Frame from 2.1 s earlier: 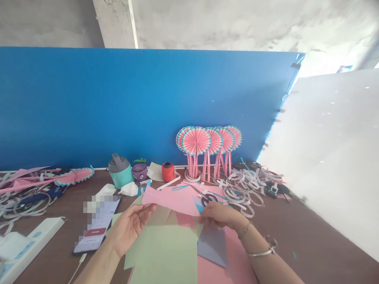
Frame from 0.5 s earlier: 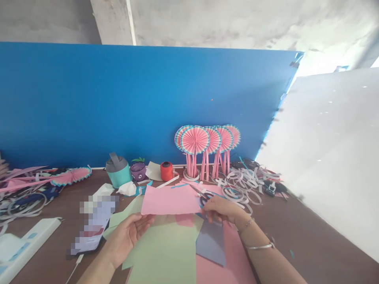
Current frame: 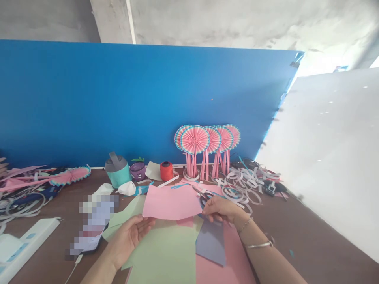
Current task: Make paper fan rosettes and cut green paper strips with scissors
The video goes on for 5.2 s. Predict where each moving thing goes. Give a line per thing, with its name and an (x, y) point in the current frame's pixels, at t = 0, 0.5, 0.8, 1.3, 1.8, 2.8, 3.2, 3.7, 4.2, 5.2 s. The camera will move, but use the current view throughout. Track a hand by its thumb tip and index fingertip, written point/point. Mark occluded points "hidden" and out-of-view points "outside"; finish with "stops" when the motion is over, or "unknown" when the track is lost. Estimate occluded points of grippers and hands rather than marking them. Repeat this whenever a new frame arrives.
pink paper sheet: (172, 203) (173, 205) (173, 206) (173, 206) (174, 206) (174, 205) (174, 207) (174, 206) (173, 213) (170, 226)
left hand: (145, 219)/(144, 218) (145, 221)/(145, 219) (145, 222)/(146, 219) (146, 223)/(147, 221) (147, 222)/(148, 221) (146, 224)/(149, 221) (146, 224)/(147, 221) (146, 224)/(148, 221) (148, 233)/(146, 236) (161, 227)/(165, 213)
right hand: (204, 213)/(206, 217) (201, 213)/(206, 221) (204, 216)/(207, 222) (200, 211)/(208, 221) (203, 215)/(211, 218) (204, 213)/(211, 217) (202, 207)/(207, 217) (204, 211)/(212, 213) (208, 196)/(206, 202) (209, 190)/(208, 192)

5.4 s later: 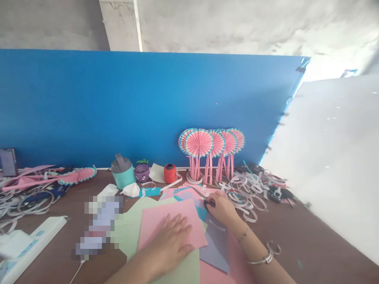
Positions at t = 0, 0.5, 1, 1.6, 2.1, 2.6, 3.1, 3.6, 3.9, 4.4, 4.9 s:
pink paper sheet: (172, 226) (179, 237) stops
dark-handled scissors: (206, 200) (209, 200) (212, 199) (213, 199) (213, 199) (215, 200) stops
thin blue paper strip: hidden hidden hidden hidden (189, 184) (205, 196) (199, 228) (182, 204) (170, 207) (167, 203) (183, 205)
left hand: (193, 245)/(196, 226) (186, 222)/(194, 219) (177, 193)/(178, 192) (181, 193)/(182, 192) (180, 186)/(182, 186) (197, 210)/(193, 211) (190, 198)/(189, 205) (171, 199)/(168, 204) (155, 201)/(152, 207) (155, 200)/(163, 199) (156, 203)/(159, 201)
right hand: (211, 204)/(210, 204) (215, 205)/(214, 205) (219, 205)/(218, 204) (219, 205)/(217, 204) (218, 201)/(216, 201) (202, 197)/(199, 203) (192, 223)/(193, 233) (195, 209)/(195, 217) (186, 207)/(187, 213) (178, 203)/(179, 208) (200, 199)/(199, 200)

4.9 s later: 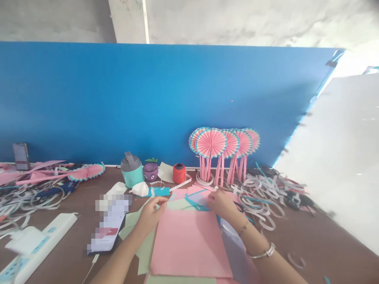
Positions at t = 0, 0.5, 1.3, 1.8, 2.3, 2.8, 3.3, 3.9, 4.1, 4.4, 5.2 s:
thin blue paper strip: hidden hidden hidden hidden hidden hidden (199, 187) (179, 204) (186, 199) (178, 204) (182, 215)
left hand: (166, 204)/(168, 202) (164, 204)/(167, 204) (191, 261)/(203, 249) (192, 263)/(203, 252) (191, 262)/(204, 247) (177, 217)/(183, 210) (173, 209)/(177, 202) (167, 203)/(167, 207) (152, 196)/(153, 201) (158, 199)/(161, 189) (151, 205)/(157, 199)
right hand: (211, 202)/(209, 202) (202, 189)/(197, 187) (207, 201)/(203, 200) (249, 195)/(249, 193) (259, 198)/(257, 197) (225, 192)/(219, 182) (205, 192)/(199, 186) (191, 210)/(182, 202) (194, 207)/(186, 201) (191, 211)/(185, 211) (194, 222)/(187, 221)

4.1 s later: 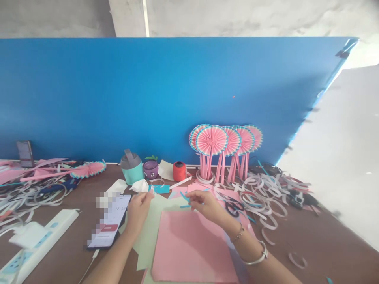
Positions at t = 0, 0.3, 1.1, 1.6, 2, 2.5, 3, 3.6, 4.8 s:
thin blue paper strip: (185, 197) (178, 202) (182, 213) (178, 211) (178, 209) (177, 208) (177, 211) stops
left hand: (152, 194)/(153, 198) (157, 196)/(160, 187) (151, 203)/(157, 196) (162, 198)/(169, 197) (167, 201)/(168, 212) (160, 206)/(160, 210) (159, 209)/(161, 214) (159, 210)/(160, 215) (158, 211)/(159, 216)
right hand: (193, 204)/(185, 199) (191, 209)/(184, 209) (193, 219)/(186, 218) (190, 218)/(185, 216) (190, 216)/(185, 215) (193, 211)/(192, 213) (197, 214)/(196, 216) stops

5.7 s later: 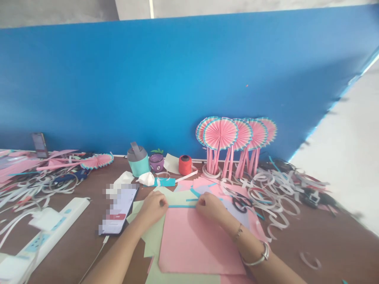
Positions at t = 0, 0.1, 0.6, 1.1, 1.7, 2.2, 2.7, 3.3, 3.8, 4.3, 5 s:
thin blue paper strip: (192, 200) (192, 200) (192, 200) (192, 200) (192, 200) (192, 200) (192, 200) (192, 200) (192, 200) (204, 198) (206, 201)
left hand: (163, 204)/(165, 209) (163, 204)/(165, 209) (162, 204)/(165, 209) (162, 205)/(165, 209) (162, 206)/(164, 209) (162, 205)/(164, 210) (162, 206)/(164, 210) (161, 205)/(165, 206) (198, 239)/(207, 225) (196, 238)/(201, 235) unknown
right hand: (203, 208)/(203, 210) (203, 208)/(203, 210) (203, 209)/(202, 210) (203, 208)/(201, 210) (203, 209)/(202, 210) (203, 209)/(201, 210) (204, 206)/(204, 209) (214, 199)/(214, 203) (204, 197)/(202, 198) (207, 197)/(203, 199) (210, 205)/(204, 203)

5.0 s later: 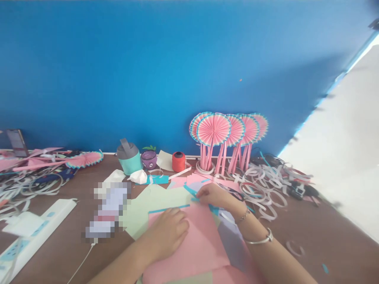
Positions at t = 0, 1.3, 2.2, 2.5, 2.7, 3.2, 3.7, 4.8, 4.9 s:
thin blue paper strip: (196, 200) (182, 206) (187, 209) stops
right hand: (203, 200)/(197, 199) (187, 204)/(183, 209) (195, 205)/(197, 207) (195, 205)/(200, 206) (195, 205)/(200, 207) (195, 206)/(200, 207) (195, 205)/(200, 207) stops

